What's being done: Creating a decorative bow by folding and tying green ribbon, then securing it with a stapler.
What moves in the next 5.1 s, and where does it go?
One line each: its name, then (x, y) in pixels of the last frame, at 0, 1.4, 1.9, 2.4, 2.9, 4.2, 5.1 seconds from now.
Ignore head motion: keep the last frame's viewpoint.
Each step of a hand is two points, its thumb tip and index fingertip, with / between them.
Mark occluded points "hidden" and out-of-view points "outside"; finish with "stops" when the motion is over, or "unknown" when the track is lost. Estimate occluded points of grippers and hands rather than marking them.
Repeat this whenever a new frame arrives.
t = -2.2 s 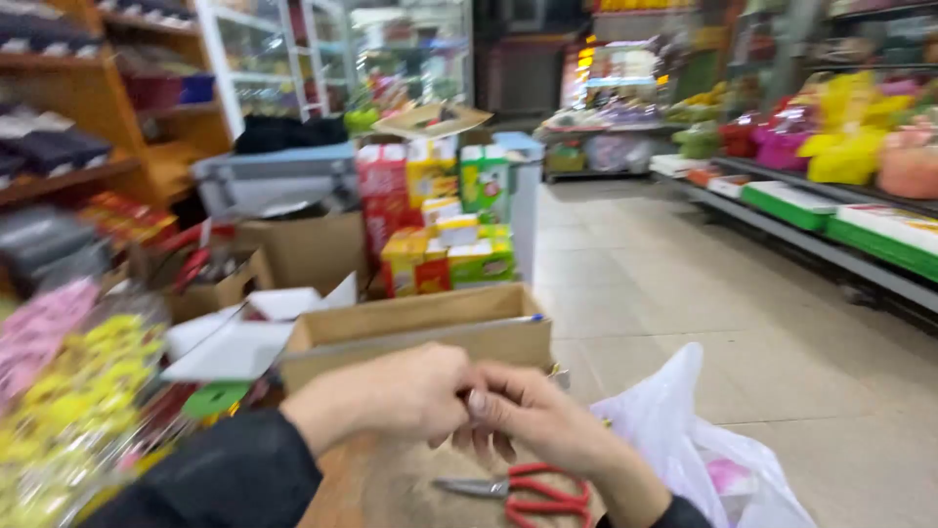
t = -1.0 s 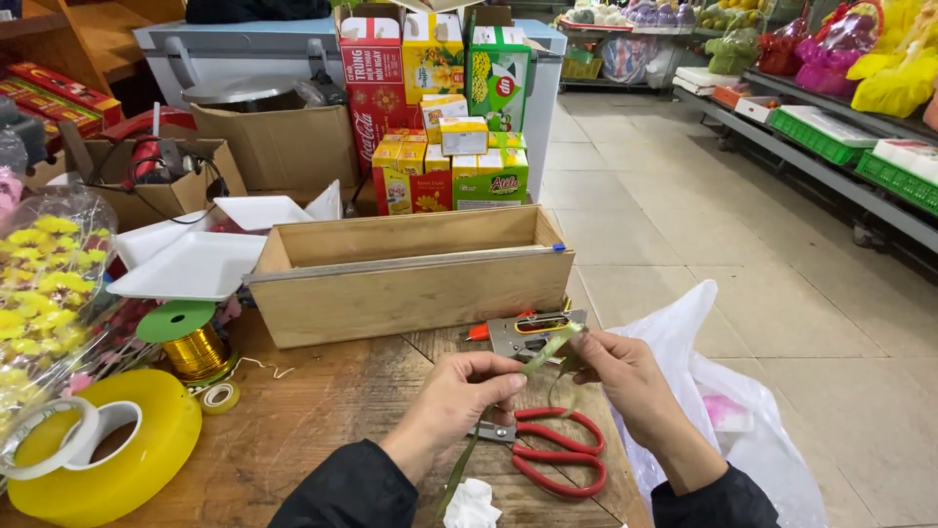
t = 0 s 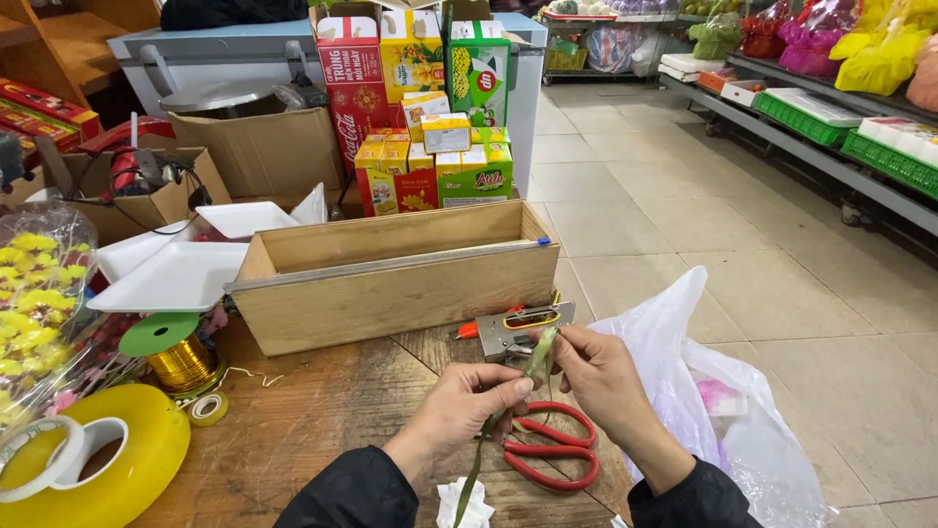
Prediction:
green ribbon: (536, 359) (520, 371) (522, 362) (523, 358) (518, 362) (549, 356) (577, 344)
left hand: (530, 382)/(534, 390) (517, 374)/(519, 379) (516, 383)/(516, 378) (517, 384)/(526, 374) (516, 370)/(517, 350) (500, 368)/(505, 357) (501, 373)/(521, 399)
right hand: (551, 335)/(525, 335) (520, 364)/(531, 375) (521, 362)/(541, 376) (529, 357)/(533, 365) (522, 364)/(505, 359) (557, 342)/(553, 343) (595, 321)/(595, 328)

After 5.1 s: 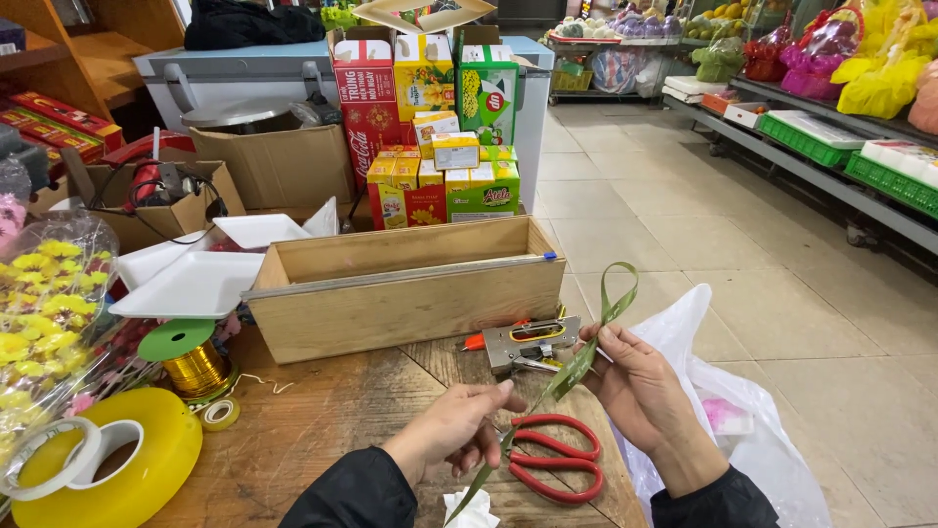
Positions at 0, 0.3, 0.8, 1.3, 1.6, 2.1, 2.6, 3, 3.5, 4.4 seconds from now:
green ribbon: (583, 356) (582, 363) (579, 367) (569, 367) (548, 370) (537, 380) (531, 383) (530, 384) (539, 383) (538, 379)
left hand: (508, 384)/(527, 411) (519, 389)/(529, 450) (534, 383)/(540, 454) (504, 357)/(518, 346) (504, 375)/(501, 369) (515, 390)/(523, 357) (523, 396)/(530, 356) (524, 397)/(530, 356) (513, 387)/(522, 381) (493, 363)/(488, 355)
right hand: (601, 334)/(601, 341) (601, 340)/(599, 340) (592, 348)/(581, 347) (571, 360)/(556, 359) (546, 371)/(549, 373) (534, 380)/(526, 375) (531, 383)/(529, 383) (531, 380)/(527, 379) (534, 381)/(531, 380) (537, 375)/(545, 377)

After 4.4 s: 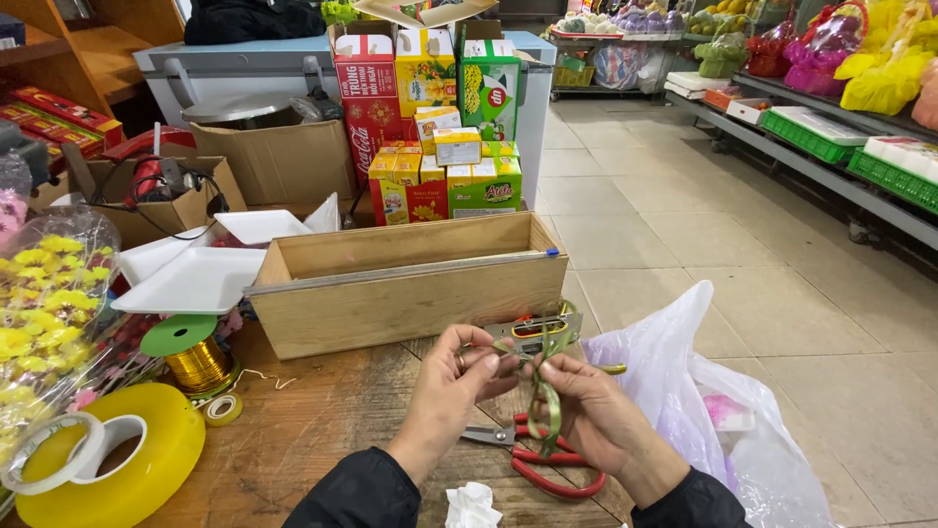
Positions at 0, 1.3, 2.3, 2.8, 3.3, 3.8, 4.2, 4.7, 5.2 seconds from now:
green ribbon: (541, 374) (527, 379) (530, 377) (527, 381) (527, 377) (559, 372) (585, 363) (608, 345) (543, 377)
left hand: (495, 358)/(490, 350) (416, 388)/(430, 385) (503, 387)/(506, 318) (519, 398)/(522, 322) (516, 397)/(519, 319) (500, 382)/(498, 337) (522, 427)/(540, 385) (502, 372)/(522, 354) (524, 395)/(534, 347)
right hand: (539, 370)/(547, 372) (529, 380)/(525, 387) (525, 380)/(531, 382) (523, 378)/(523, 382) (522, 379)/(520, 374) (598, 360)/(569, 350) (618, 334)/(603, 327) (615, 362)/(603, 338) (533, 382)/(530, 369)

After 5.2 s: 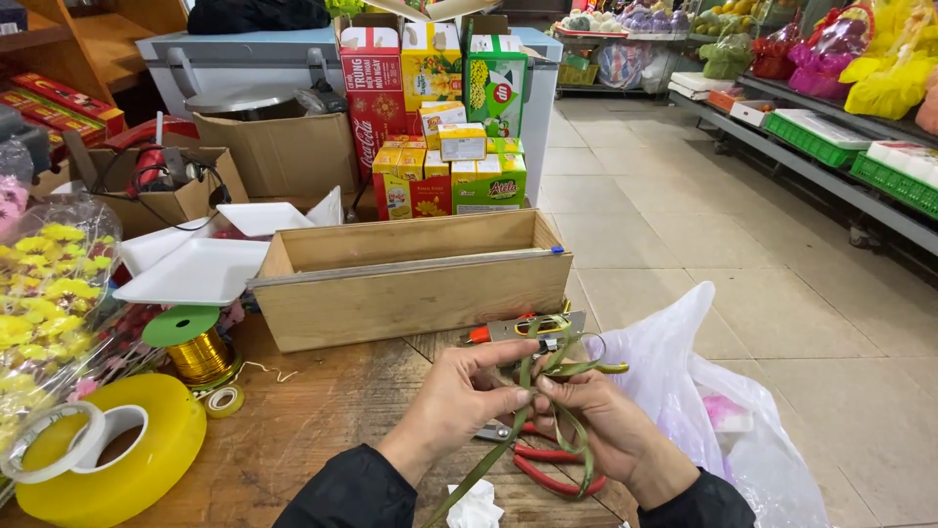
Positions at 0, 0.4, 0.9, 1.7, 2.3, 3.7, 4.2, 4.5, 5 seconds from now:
green ribbon: (548, 378) (552, 375) (552, 379) (623, 349) (577, 375) (542, 378) (541, 376) (558, 368) (723, 321)
left hand: (530, 396)/(539, 348) (516, 392)/(535, 342) (529, 401)/(546, 351) (515, 401)/(521, 387) (515, 436)/(534, 406) (530, 397)/(541, 338) (533, 400)/(542, 337) (530, 402)/(516, 312) (406, 286)/(409, 243)
right hand: (538, 383)/(535, 370) (543, 379)/(540, 363) (544, 379)/(540, 369) (600, 354)/(593, 344) (578, 388)/(567, 382) (535, 381)/(524, 385) (529, 382)/(530, 355) (554, 370)/(554, 354) (733, 308)/(743, 303)

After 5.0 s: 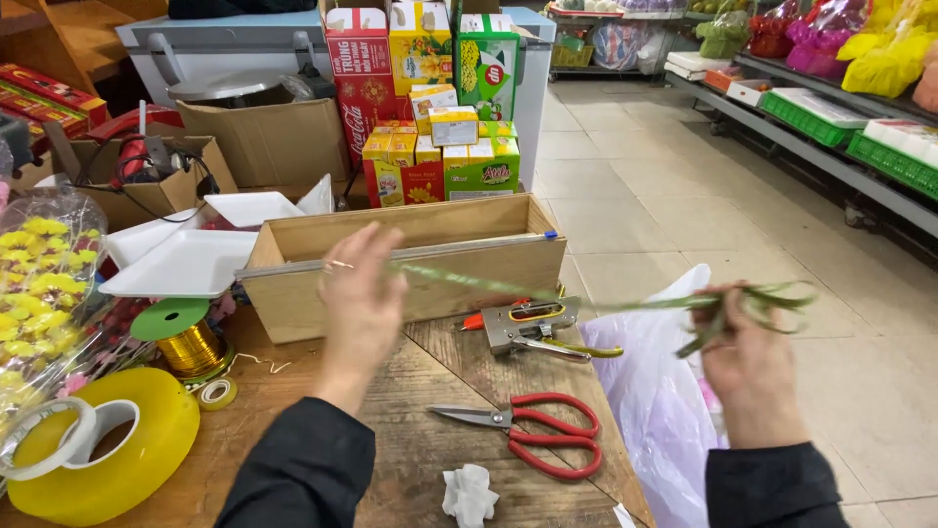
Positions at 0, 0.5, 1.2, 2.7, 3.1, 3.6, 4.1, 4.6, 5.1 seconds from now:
green ribbon: (721, 304) (600, 320) (617, 312) (624, 317) (581, 337) (533, 380) (532, 376) (546, 363) (548, 366)
left hand: (397, 274)/(399, 229) (533, 353)/(544, 346) (548, 416)/(531, 371) (470, 362)/(498, 369) (463, 378)/(462, 359) (454, 383)/(465, 375) (472, 370)/(488, 356) (476, 350)/(477, 341) (490, 366)/(499, 331)
right hand: (731, 290)/(741, 284) (595, 313)/(595, 306) (613, 307)/(616, 300) (621, 315)/(629, 302) (572, 336)/(573, 328) (519, 385)/(528, 374) (519, 377)/(527, 366) (542, 365)/(545, 354) (541, 368)/(538, 348)

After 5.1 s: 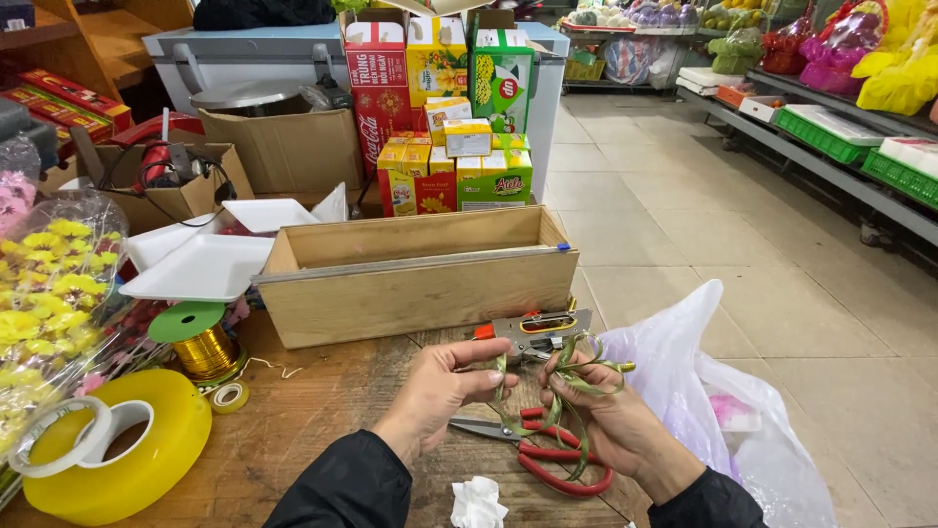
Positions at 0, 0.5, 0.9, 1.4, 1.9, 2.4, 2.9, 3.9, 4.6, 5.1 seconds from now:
green ribbon: (558, 380) (552, 381) (546, 380) (543, 379) (546, 380) (548, 380) (547, 418) (556, 380) (548, 380) (583, 359)
left hand: (501, 378)/(511, 343) (521, 389)/(531, 339) (529, 394)/(538, 337) (532, 398)/(543, 339) (533, 400)/(545, 343) (533, 400)/(543, 340) (521, 376)/(545, 381) (524, 397)/(538, 350) (531, 395)/(545, 348) (523, 389)/(535, 373)
right hand: (551, 382)/(549, 361) (540, 382)/(536, 367) (539, 380)/(524, 371) (540, 380)/(534, 368) (541, 378)/(539, 361) (538, 378)/(543, 354) (553, 403)/(543, 409) (545, 380)/(536, 366) (539, 380)/(536, 359) (579, 354)/(582, 349)

